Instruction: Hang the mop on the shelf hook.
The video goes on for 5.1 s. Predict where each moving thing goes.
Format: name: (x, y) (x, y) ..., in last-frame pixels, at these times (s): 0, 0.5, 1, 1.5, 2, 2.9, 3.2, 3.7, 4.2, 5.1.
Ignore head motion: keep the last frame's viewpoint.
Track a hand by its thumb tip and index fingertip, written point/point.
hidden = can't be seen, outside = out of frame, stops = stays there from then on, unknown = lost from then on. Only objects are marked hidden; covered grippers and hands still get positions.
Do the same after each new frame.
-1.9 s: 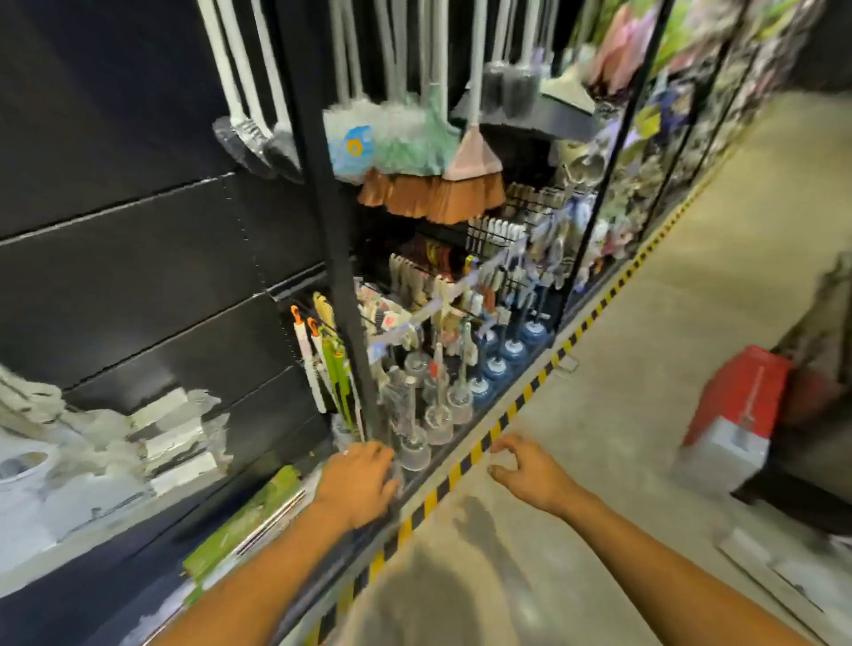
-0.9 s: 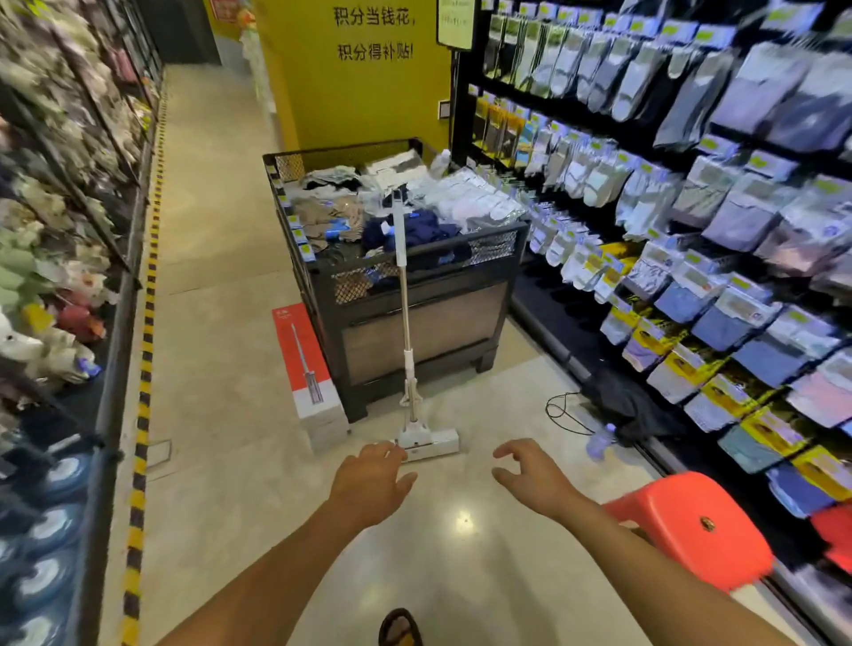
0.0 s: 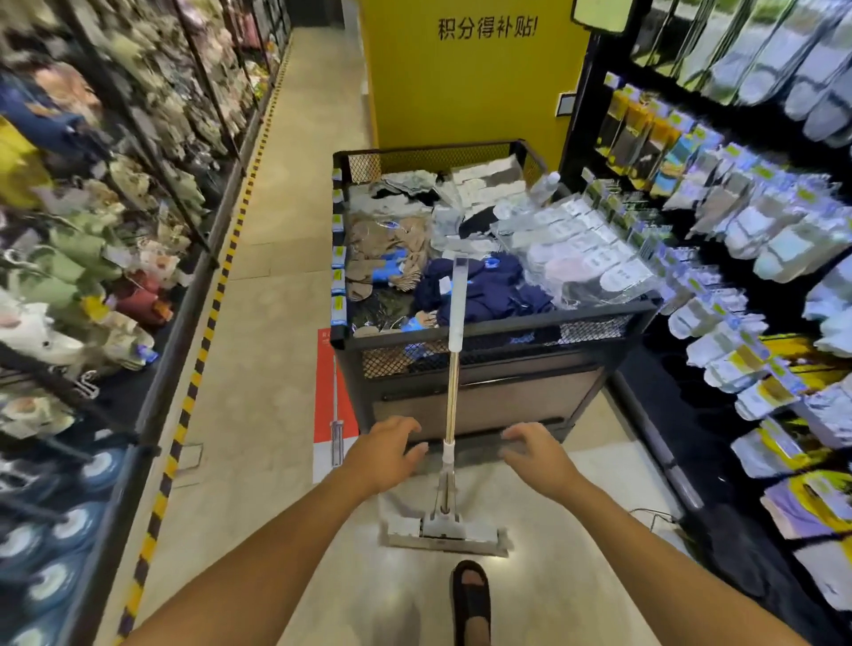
white sponge mop with metal pole: (451, 406) (446, 410) (445, 412) (443, 429) (423, 459) outside outside hidden hidden hidden
left hand: (424, 445)/(418, 428) (474, 324)/(452, 316) (459, 290)/(462, 311) (454, 308)/(455, 336) (402, 357)/(407, 374) outside unknown
right hand: (502, 453)/(503, 438) (521, 385)/(519, 377) (522, 372)/(520, 365) (491, 380)/(489, 371) (404, 434)/(407, 430) outside unknown

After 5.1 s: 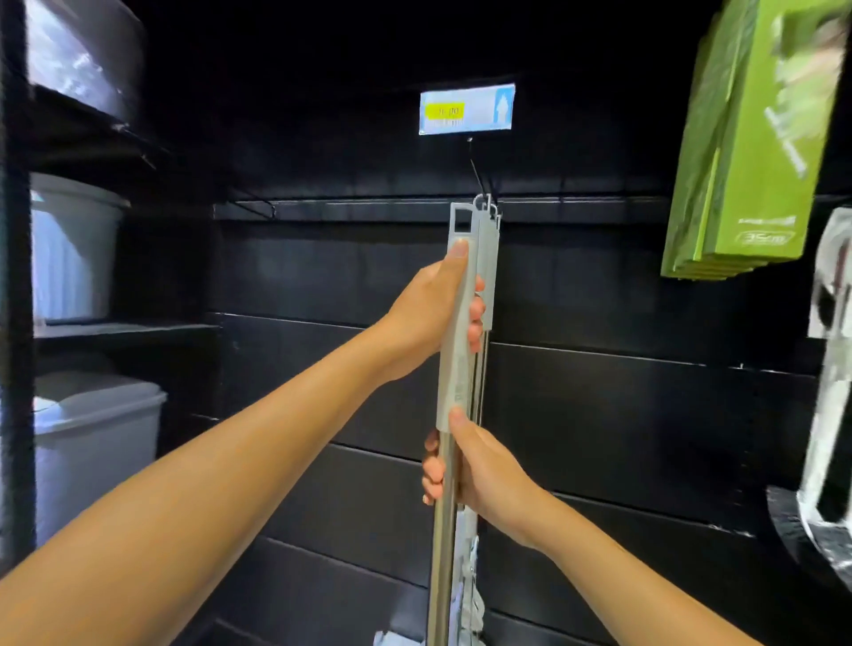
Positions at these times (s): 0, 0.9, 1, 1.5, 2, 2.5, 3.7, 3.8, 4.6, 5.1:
white sponge mop with metal pole: (442, 546) (450, 433) (450, 431) (456, 418) (460, 409) (455, 463) (447, 513) (447, 513) hidden hidden
left hand: (468, 239)/(483, 289) (474, 163)/(484, 211) (473, 170)/(484, 216) (481, 202)/(492, 242) (485, 210)/(493, 247) (474, 311)/(477, 316) outside outside unknown
right hand: (447, 404)/(430, 446) (454, 302)/(433, 341) (453, 305)/(434, 343) (463, 315)/(446, 346) (465, 316)/(450, 345) (455, 367)/(444, 378) outside outside unknown

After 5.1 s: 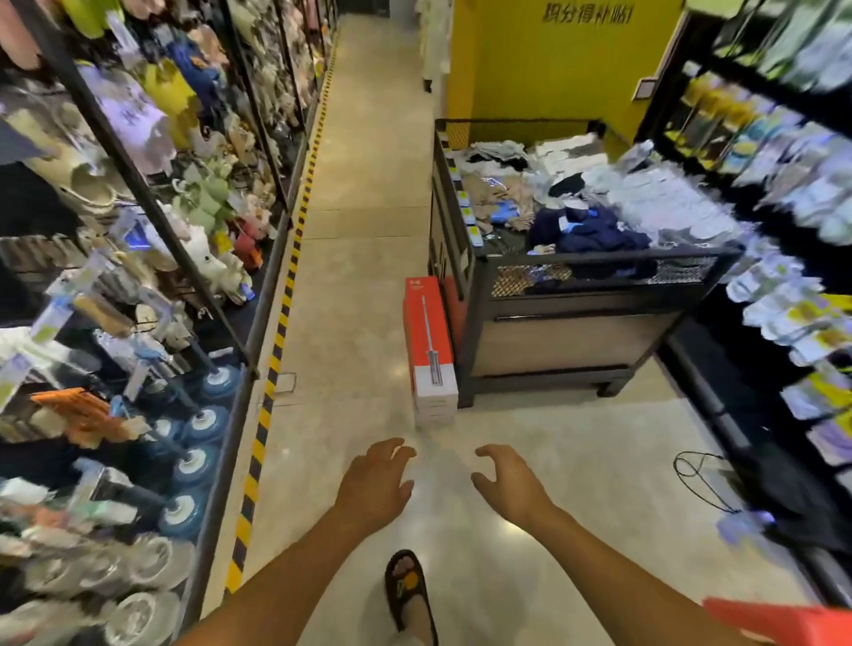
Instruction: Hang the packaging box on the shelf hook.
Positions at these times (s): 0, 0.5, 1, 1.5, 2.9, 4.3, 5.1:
long red and white mop box: (429, 336) (429, 336) (429, 336) (429, 336) (427, 328) (396, 259) (415, 270)
left hand: (413, 475)/(414, 443) (410, 383)/(410, 365) (410, 355)/(406, 349) (410, 369)/(405, 367) (420, 341)/(418, 365) (397, 286)/(392, 299) (373, 163)/(371, 185)
right hand: (472, 472)/(478, 451) (471, 384)/(475, 372) (465, 350)/(466, 343) (456, 356)/(457, 353) (446, 354)/(447, 364) (412, 222)/(409, 249) (433, 229)/(431, 252)

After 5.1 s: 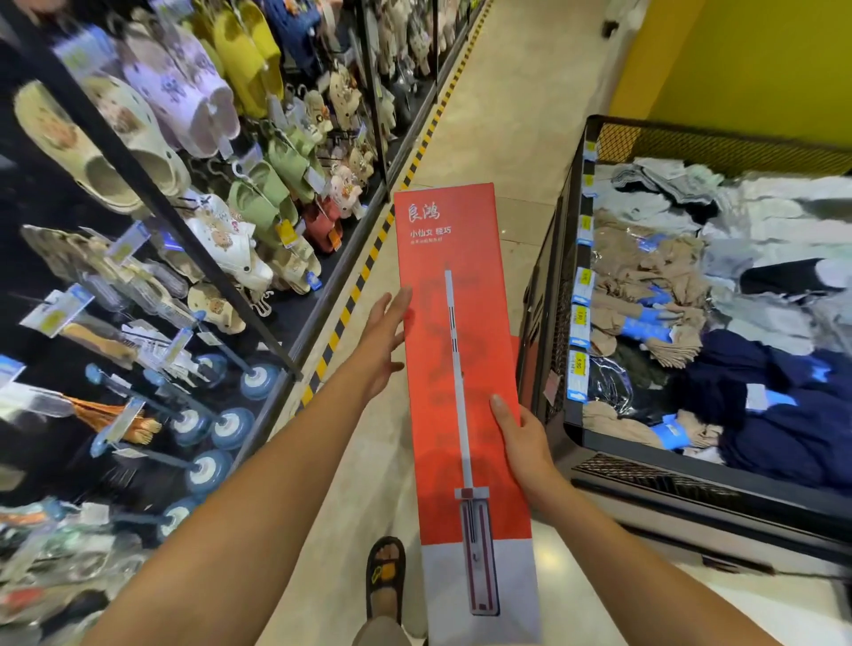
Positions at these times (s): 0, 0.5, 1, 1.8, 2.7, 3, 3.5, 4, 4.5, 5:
long red and white mop box: (461, 406) (407, 424) (217, 524) hidden hidden hidden hidden hidden hidden hidden
left hand: (409, 277)/(414, 288) (354, 286)/(363, 298) (118, 417)/(140, 412) unknown
right hand: (491, 395)/(487, 404) (444, 431)/(448, 419) (203, 383)/(252, 304) unknown

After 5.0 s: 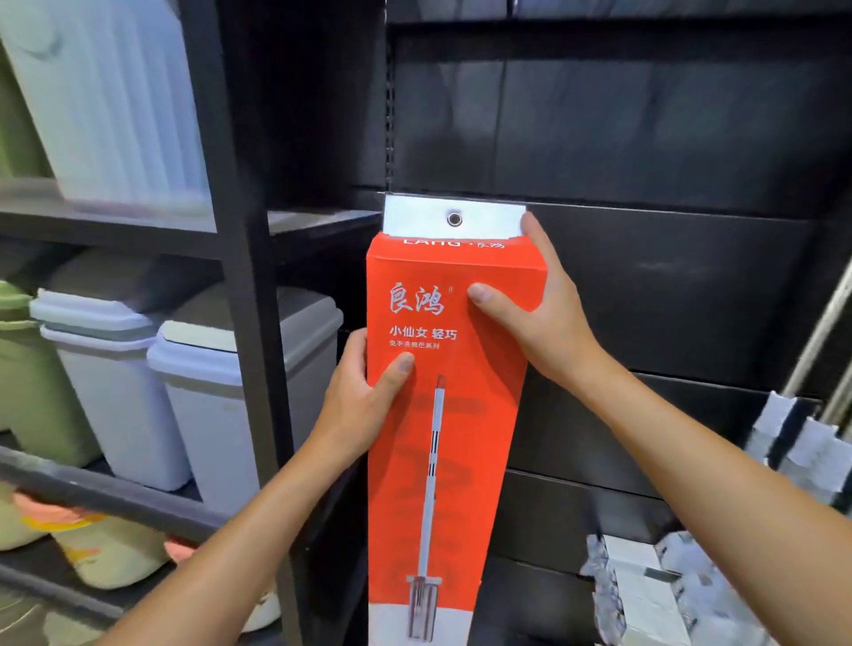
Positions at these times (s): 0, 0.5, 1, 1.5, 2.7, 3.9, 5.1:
long red and white mop box: (435, 446) (450, 290) (460, 155) (458, 154) (482, 194) (486, 206) hidden
left hand: (412, 346)/(397, 321) (413, 185)/(406, 170) outside outside/(419, 8) (468, 98)/(468, 123) (463, 460)/(449, 424) unknown
right hand: (473, 282)/(518, 207) (506, 100)/outside outside outside (512, 36)/(529, 18) (508, 444)/(522, 420) unknown

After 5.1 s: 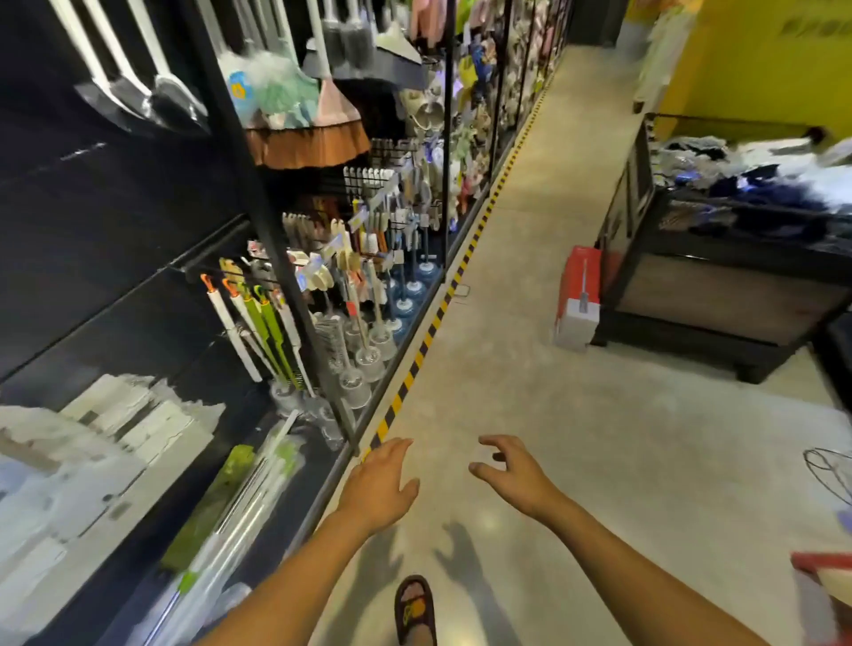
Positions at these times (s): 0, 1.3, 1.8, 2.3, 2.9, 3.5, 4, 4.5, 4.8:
long red and white mop box: (582, 289) (582, 289) (582, 289) (582, 289) (582, 289) (580, 287) (574, 273) (575, 225) (577, 203)
left hand: (420, 478)/(408, 436) (594, 243)/(591, 231) (583, 225)/(580, 219) (579, 250)/(574, 248) (577, 295)/(567, 298) (574, 294)/(572, 302) (567, 269)/(557, 274) (567, 225)/(556, 230) (577, 201)/(563, 213)
right hand: (469, 464)/(477, 441) (633, 253)/(640, 252) (609, 226)/(613, 227) (600, 250)/(601, 252) (591, 300)/(591, 301) (589, 310)/(588, 310) (578, 287)/(576, 292) (592, 207)/(582, 220) (596, 171)/(586, 195)

